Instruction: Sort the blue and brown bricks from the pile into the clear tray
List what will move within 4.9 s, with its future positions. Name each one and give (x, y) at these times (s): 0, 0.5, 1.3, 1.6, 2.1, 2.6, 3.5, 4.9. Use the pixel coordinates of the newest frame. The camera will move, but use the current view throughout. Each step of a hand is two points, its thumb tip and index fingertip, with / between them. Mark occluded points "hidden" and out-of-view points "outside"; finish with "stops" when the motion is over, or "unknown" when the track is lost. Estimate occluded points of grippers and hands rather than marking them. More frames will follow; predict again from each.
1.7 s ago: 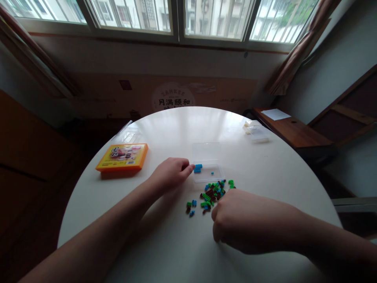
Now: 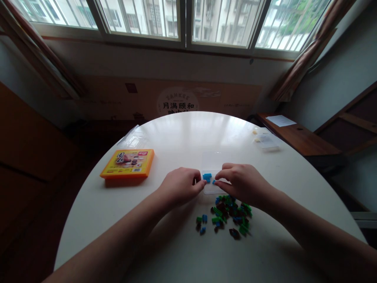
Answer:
left hand: (207, 183)/(199, 188) (207, 182)/(199, 188) (206, 183)/(199, 188) (207, 183)/(199, 188) (206, 183)/(199, 188) (207, 183)/(200, 188) (208, 183)/(199, 188) (202, 201)/(190, 202)
right hand: (217, 182)/(216, 182) (218, 179)/(215, 181) (222, 181)/(214, 183) (222, 181)/(213, 183) (220, 181)/(214, 185) (220, 181)/(214, 184) (223, 178)/(214, 178) (230, 212)/(237, 222)

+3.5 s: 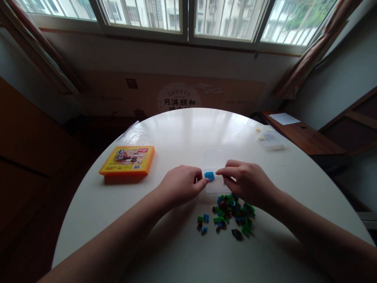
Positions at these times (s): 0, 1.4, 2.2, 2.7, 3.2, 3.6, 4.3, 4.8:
small blue brick: (203, 232) (203, 232) (203, 232) (203, 232) (204, 229) (209, 247) stops
left hand: (210, 181)/(200, 187) (204, 200)/(190, 201) (202, 218)/(188, 210) (204, 227)/(189, 217) (201, 231)/(190, 219) (200, 232)/(192, 224) (199, 219)/(184, 213) (200, 209)/(182, 206)
right hand: (225, 176)/(216, 177) (233, 212)/(240, 222) (267, 250)/(271, 264) (255, 219)/(260, 231) (264, 203)/(265, 208) (250, 229)/(257, 243) (216, 233)/(218, 241) (218, 246)/(221, 252)

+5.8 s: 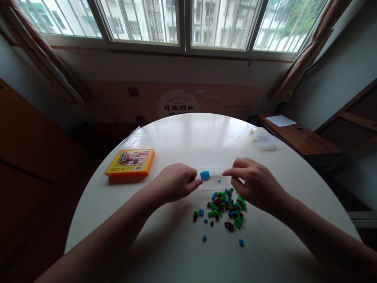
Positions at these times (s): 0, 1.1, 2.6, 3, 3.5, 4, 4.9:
tiny blue brick: (219, 182) (211, 180) stops
left hand: (202, 182)/(189, 187) (205, 182)/(198, 184) (205, 182)/(198, 184) (205, 182)/(198, 183) (205, 182)/(198, 184) (205, 182)/(198, 184) (204, 183)/(193, 186)
right hand: (232, 178)/(222, 177) (222, 180)/(211, 181) (218, 182)/(207, 182) (218, 182)/(206, 182) (221, 180)/(210, 183) (219, 181)/(207, 182) (240, 194)/(234, 198)

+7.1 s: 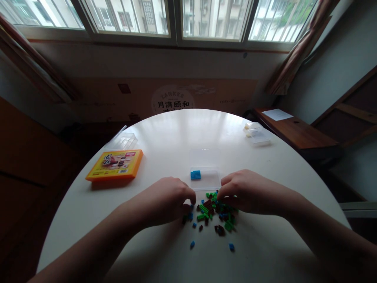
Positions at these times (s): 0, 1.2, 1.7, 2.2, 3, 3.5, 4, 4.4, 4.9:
left hand: (186, 207)/(194, 210) (186, 210)/(190, 213) (187, 210)/(189, 212) (187, 210)/(189, 211) (189, 189)/(193, 189) (189, 193)/(191, 196) (188, 194)/(190, 198) (186, 197)/(193, 193) (188, 195)/(192, 195)
right hand: (226, 201)/(226, 209) (227, 204)/(221, 211) (228, 201)/(228, 208) (227, 200)/(226, 206) (225, 200)/(223, 205) (223, 203)/(224, 209) (222, 203)/(225, 208) (223, 205)/(225, 210) (216, 179)/(215, 182)

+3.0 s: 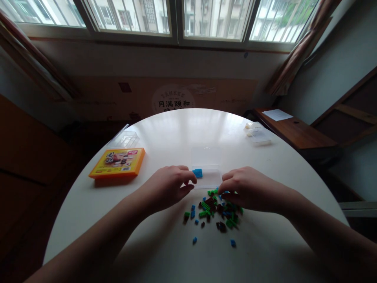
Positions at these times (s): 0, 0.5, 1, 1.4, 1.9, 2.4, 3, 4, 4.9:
small light blue brick: hidden hidden hidden hidden hidden (209, 182) (208, 182) (202, 176) (200, 174)
left hand: (190, 187)/(195, 187) (191, 190)/(193, 193) (189, 191)/(192, 195) (188, 194)/(195, 190) (190, 193)/(194, 193) stops
right hand: (226, 197)/(224, 202) (224, 200)/(225, 206) (224, 200)/(227, 205) (225, 202)/(227, 207) (218, 177)/(216, 180) (213, 180)/(211, 185) (220, 180)/(212, 182) (215, 179)/(204, 181) (214, 177)/(204, 178)

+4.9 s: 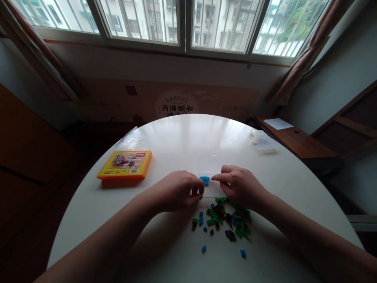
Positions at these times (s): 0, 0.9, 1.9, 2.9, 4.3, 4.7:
tiny blue brick: hidden hidden hidden (215, 206) (215, 206) (204, 223)
left hand: (198, 197)/(201, 200) (197, 197)/(201, 200) (200, 199)/(207, 193) (200, 214)/(205, 225) (199, 217)/(202, 226) (199, 219)/(202, 227)
right hand: (223, 183)/(212, 183) (220, 183)/(209, 182) (220, 183)/(211, 182) (238, 177)/(228, 177) (229, 210)/(226, 214) (221, 230)/(210, 237)

